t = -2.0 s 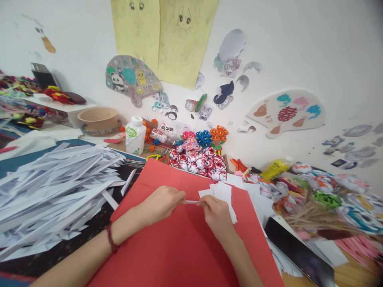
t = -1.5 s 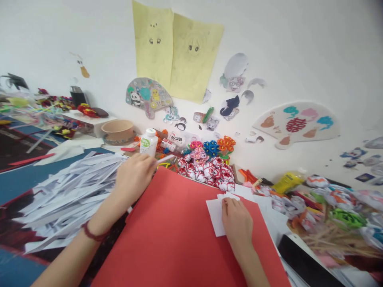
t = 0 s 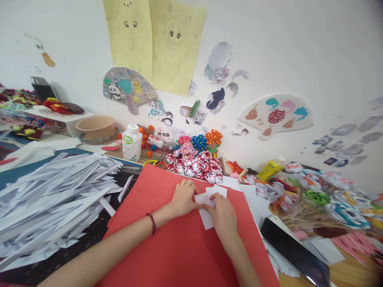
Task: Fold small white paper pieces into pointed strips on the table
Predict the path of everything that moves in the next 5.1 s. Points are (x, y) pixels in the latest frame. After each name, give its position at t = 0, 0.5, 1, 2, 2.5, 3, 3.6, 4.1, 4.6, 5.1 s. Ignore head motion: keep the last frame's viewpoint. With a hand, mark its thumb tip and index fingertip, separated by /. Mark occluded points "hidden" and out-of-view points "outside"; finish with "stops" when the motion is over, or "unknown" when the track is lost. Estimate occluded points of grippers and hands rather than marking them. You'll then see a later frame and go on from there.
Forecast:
small white paper piece: (205, 210) (204, 203) (197, 196) (186, 208) (182, 217) (190, 210) (193, 206) (194, 207) (196, 205) (198, 200)
left hand: (204, 205)/(198, 196) (196, 190)/(194, 193) (189, 201)/(191, 199) (193, 195)/(192, 198) (188, 191)/(186, 200) (192, 195)/(189, 205) (195, 199)/(194, 209) (197, 204)/(192, 210) (197, 205)/(190, 212) (193, 200)/(192, 209)
right hand: (207, 202)/(211, 201) (207, 193)/(209, 200) (197, 196)/(192, 205) (192, 201)/(189, 210) (188, 204)/(191, 220) (196, 199)/(196, 213) (200, 197)/(199, 211) (201, 196)/(200, 211) (204, 195)/(203, 209) (204, 194)/(203, 205)

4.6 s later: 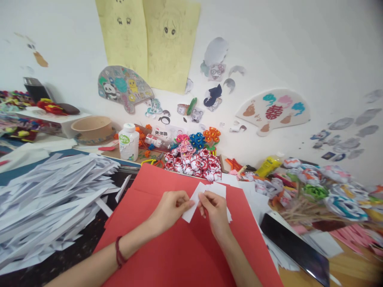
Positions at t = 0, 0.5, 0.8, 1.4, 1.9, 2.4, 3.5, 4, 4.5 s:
small white paper piece: (193, 203) (196, 198) (190, 202) (194, 201) (202, 190) (193, 202) (184, 193) (195, 193) (199, 189)
left hand: (195, 202)/(189, 210) (191, 197)/(190, 207) (189, 196)/(187, 205) (190, 200)/(187, 207) (186, 189)/(183, 196) (185, 195)/(184, 200) (174, 182)/(172, 189) (189, 195)/(188, 197) (193, 203)/(194, 198)
right hand: (202, 192)/(202, 206) (202, 191)/(201, 203) (193, 196)/(195, 206) (200, 193)/(200, 205) (212, 188)/(209, 196) (195, 198)/(193, 203) (202, 201)/(201, 207) (195, 191)/(193, 187) (195, 194)/(194, 187)

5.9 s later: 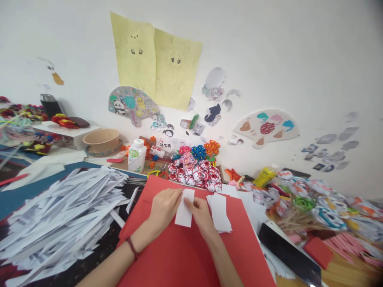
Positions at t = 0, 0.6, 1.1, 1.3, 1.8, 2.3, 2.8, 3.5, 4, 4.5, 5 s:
small white paper piece: (184, 208) (190, 209) (192, 212) (192, 212) (192, 213) (192, 215) (193, 214) (193, 189) stops
left hand: (181, 196)/(182, 192) (185, 189)/(185, 194) (188, 194)/(188, 199) (188, 194)/(188, 198) (187, 195)/(186, 199) (187, 194)/(185, 202) (189, 195)/(182, 205) (187, 194)/(186, 196) (185, 200)/(188, 191) (185, 200)/(186, 202) (187, 194)/(186, 196)
right hand: (187, 198)/(183, 203) (189, 199)/(190, 210) (187, 202)/(188, 211) (187, 203)/(188, 211) (188, 201)/(190, 213) (188, 202)/(191, 213) (189, 201)/(186, 208) (191, 195)/(190, 197) (194, 196)/(192, 203) (193, 198)/(192, 207) (191, 197)/(188, 202)

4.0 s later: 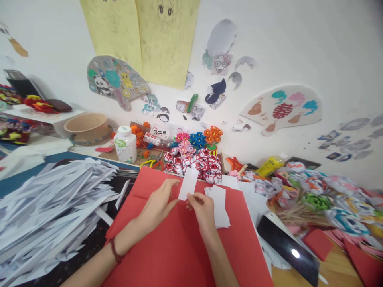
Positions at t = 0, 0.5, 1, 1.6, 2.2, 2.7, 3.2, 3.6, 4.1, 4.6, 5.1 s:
left hand: (178, 199)/(182, 188) (178, 199)/(179, 201) (180, 193)/(179, 195) (181, 195)/(181, 198) (183, 197)/(182, 195) (185, 200)/(182, 205) (182, 194)/(180, 201) (181, 194)/(179, 200) (180, 194)/(178, 201) (183, 197)/(180, 202) (184, 199)/(183, 206)

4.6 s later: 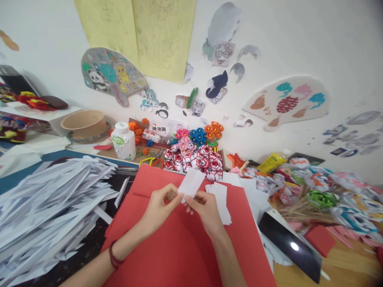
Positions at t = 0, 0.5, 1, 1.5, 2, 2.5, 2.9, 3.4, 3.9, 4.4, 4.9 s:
right hand: (188, 196)/(185, 200) (188, 197)/(184, 202) (188, 199)/(184, 204) (188, 199)/(183, 204) (184, 203)/(181, 205) (182, 203)/(181, 205) (180, 201)/(180, 206) (183, 199)/(180, 206) (187, 195)/(180, 205) stops

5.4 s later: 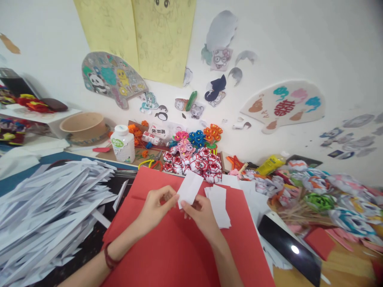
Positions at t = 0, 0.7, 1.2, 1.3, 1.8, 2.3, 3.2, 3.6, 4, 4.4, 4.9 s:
small white paper piece: (190, 190) (185, 198) (177, 211) (178, 212) (180, 214) (180, 212) (184, 210) stops
left hand: (180, 198)/(177, 205) (180, 198)/(175, 206) (174, 195)/(175, 195) (174, 200)/(180, 195) (179, 195)/(178, 198) stops
right hand: (183, 202)/(181, 204) (182, 199)/(181, 201) (180, 201)/(176, 197) (179, 201)/(175, 198) (182, 201)/(179, 206) (182, 201)/(179, 206) (184, 199)/(186, 211) (183, 201)/(183, 210) (183, 201)/(182, 208) (182, 203)/(179, 208) (182, 204)/(181, 211)

